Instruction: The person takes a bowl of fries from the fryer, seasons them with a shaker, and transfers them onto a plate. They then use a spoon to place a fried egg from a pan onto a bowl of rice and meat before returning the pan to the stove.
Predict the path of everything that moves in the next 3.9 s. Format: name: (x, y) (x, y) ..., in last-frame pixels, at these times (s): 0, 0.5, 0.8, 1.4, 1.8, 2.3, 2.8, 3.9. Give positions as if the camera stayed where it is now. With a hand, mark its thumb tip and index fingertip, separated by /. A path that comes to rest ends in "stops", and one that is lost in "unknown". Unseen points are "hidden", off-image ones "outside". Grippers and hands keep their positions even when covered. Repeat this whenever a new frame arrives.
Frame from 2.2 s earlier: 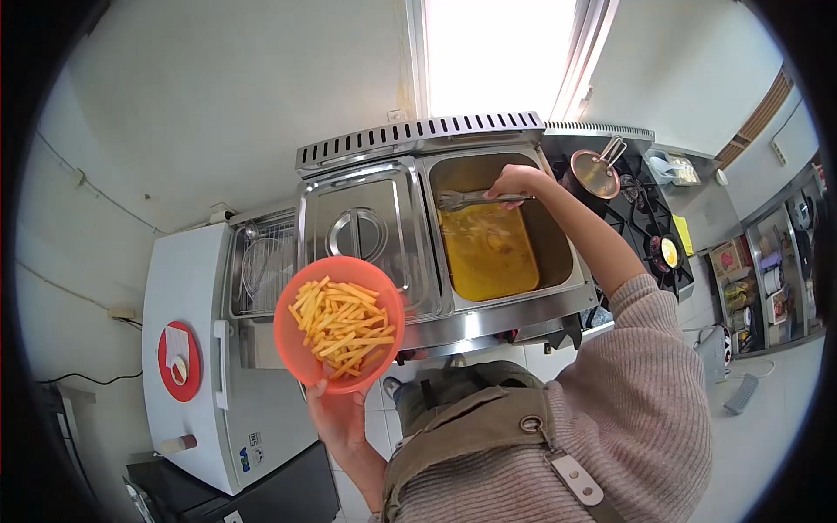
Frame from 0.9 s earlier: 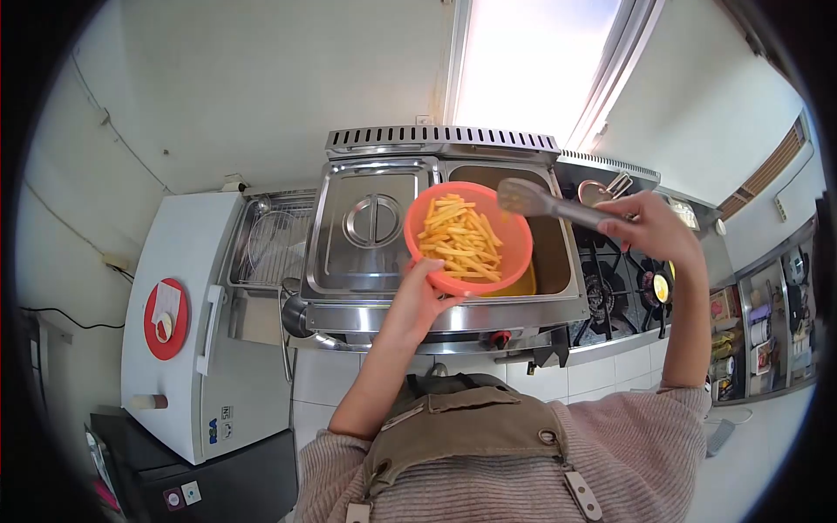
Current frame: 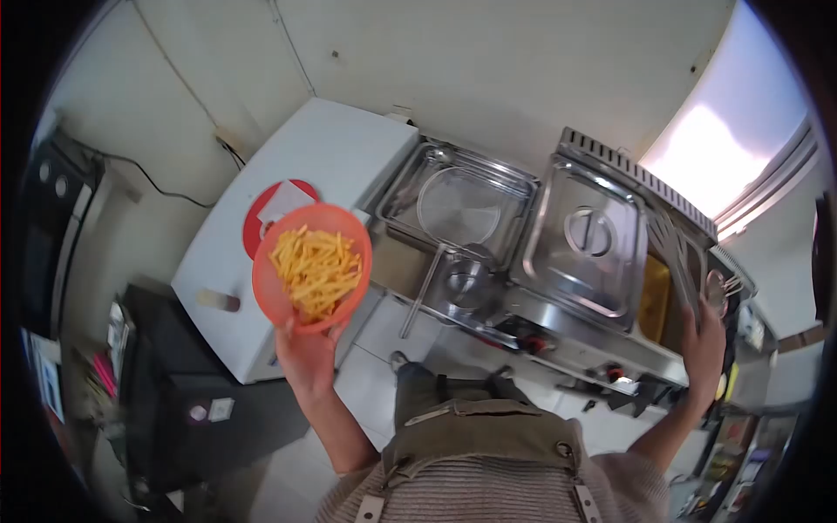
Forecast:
orange bowl of fries: (313, 268) (222, 298) (232, 272) (252, 235) (242, 252) (232, 273) (233, 263) outside
metal tongs: (677, 264) (439, 206) (453, 208) (443, 187) (443, 187) (443, 187) hidden hidden
long-handled wire skimmer: (447, 233) (447, 233) (466, 213) (456, 202) (448, 196) (432, 182) (385, 174) hidden
left hand: (289, 320)/(299, 287) (204, 334)/(217, 315) (209, 306)/(226, 291) (224, 266)/(240, 254) unknown
right hand: (692, 307)/(703, 295) (446, 218)/(455, 220) (463, 194)/(469, 198) (435, 239)/(434, 220) (407, 241)/(406, 239) (396, 204)/(394, 197) (322, 270)/(327, 253) outside

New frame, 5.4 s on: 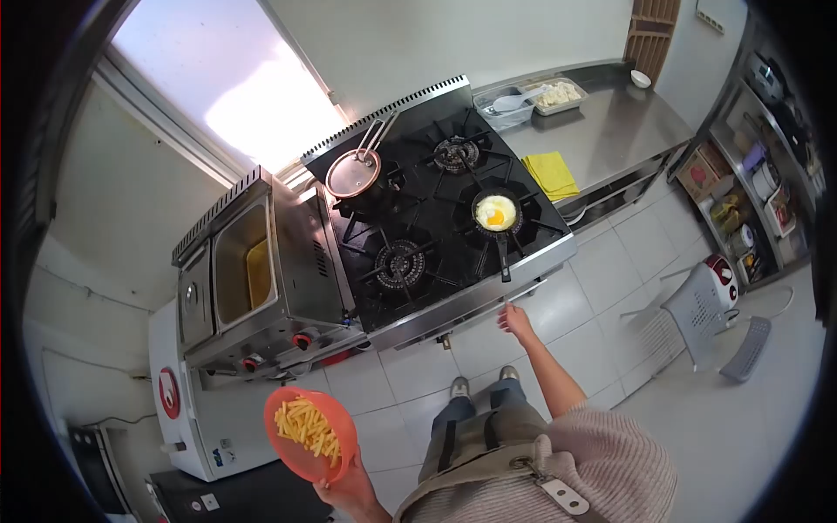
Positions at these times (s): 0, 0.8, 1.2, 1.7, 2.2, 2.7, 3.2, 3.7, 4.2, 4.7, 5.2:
orange bowl of fries: (310, 434) (300, 451) (296, 443) (291, 440) (290, 444) (287, 445) (288, 449) stops
left hand: (323, 477)/(316, 444) (320, 492)/(309, 459) (315, 484)/(305, 453) (309, 482)/(300, 450) (308, 484)/(298, 453) stops
right hand: (503, 301)/(498, 311) (512, 263)/(507, 272) (513, 260)/(507, 270) (513, 262)/(506, 271) (508, 259)/(502, 268) (509, 259)/(504, 269) (505, 259)/(499, 268) (511, 261)/(507, 271) stops

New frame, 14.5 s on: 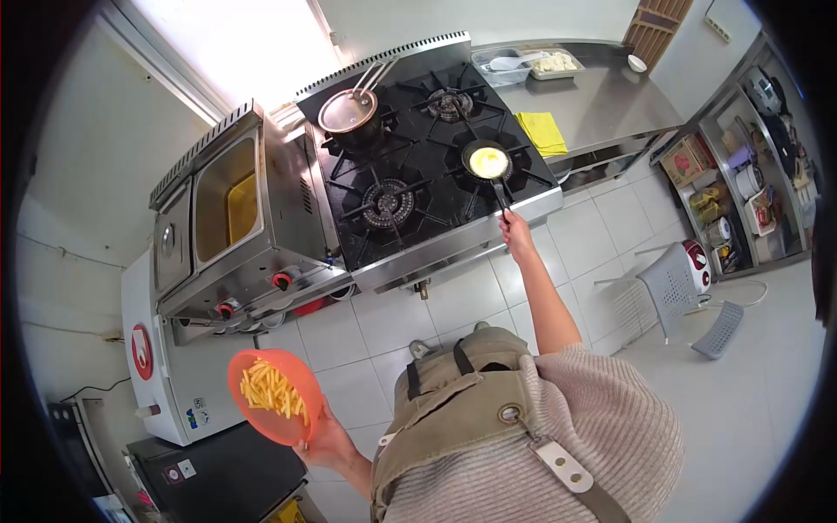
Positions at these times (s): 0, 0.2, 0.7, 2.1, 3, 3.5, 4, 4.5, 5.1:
orange bowl of fries: (276, 396) (276, 397) (276, 401) hidden (283, 425) (307, 458) (290, 450) (270, 480) outside
small black frying pan with egg: (487, 161) (486, 158) (488, 163) (401, 190) (372, 194) stops
right hand: (506, 209)/(500, 218) (507, 207)/(501, 216) (510, 210)/(503, 219) (450, 236)/(446, 244) (414, 255)/(403, 266) (486, 247)/(488, 257) (489, 232)/(480, 237) (465, 255)/(464, 263) (289, 362)/(294, 364)

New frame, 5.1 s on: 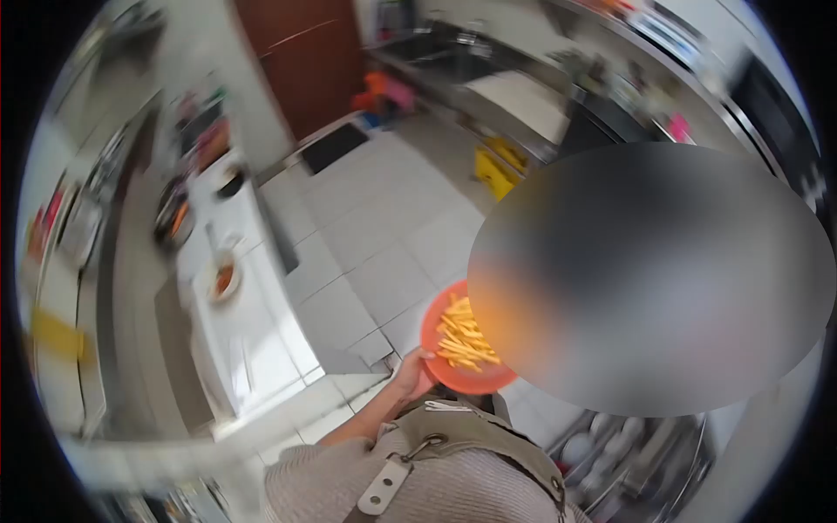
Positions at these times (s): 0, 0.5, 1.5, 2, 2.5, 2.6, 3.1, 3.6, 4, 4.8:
orange bowl of fries: (468, 337) (292, 278) (260, 305) stops
steel container with lid: hidden (87, 193) (87, 193) (87, 193) (87, 193) (87, 193) (87, 193) (87, 193) (87, 195) (169, 157)
white paper napkin: (242, 370) (242, 370) (246, 385) (293, 411) (309, 235) (299, 212) hidden hidden hidden hidden
small crumpled white wrapper: hidden (228, 216) (253, 188) hidden hidden hidden hidden hidden hidden hidden
left hand: (430, 350)/(448, 334) (308, 295)/(297, 292) (253, 387)/(246, 400) (311, 394)/(323, 412) (312, 225)/(311, 232) (294, 203)/(294, 212) (332, 284)/(333, 293) (219, 366)/(220, 389) (143, 230)/(130, 231) (174, 145)/(165, 159)
right hand: (540, 462)/(534, 462) (526, 232)/(525, 237) (272, 205)/(270, 206) (250, 177)/(247, 186) (308, 197)/(312, 208) (294, 197)/(296, 206) (265, 192)/(267, 196) (176, 97)/(173, 92) (97, 173)/(91, 175) (196, 108)/(172, 110)

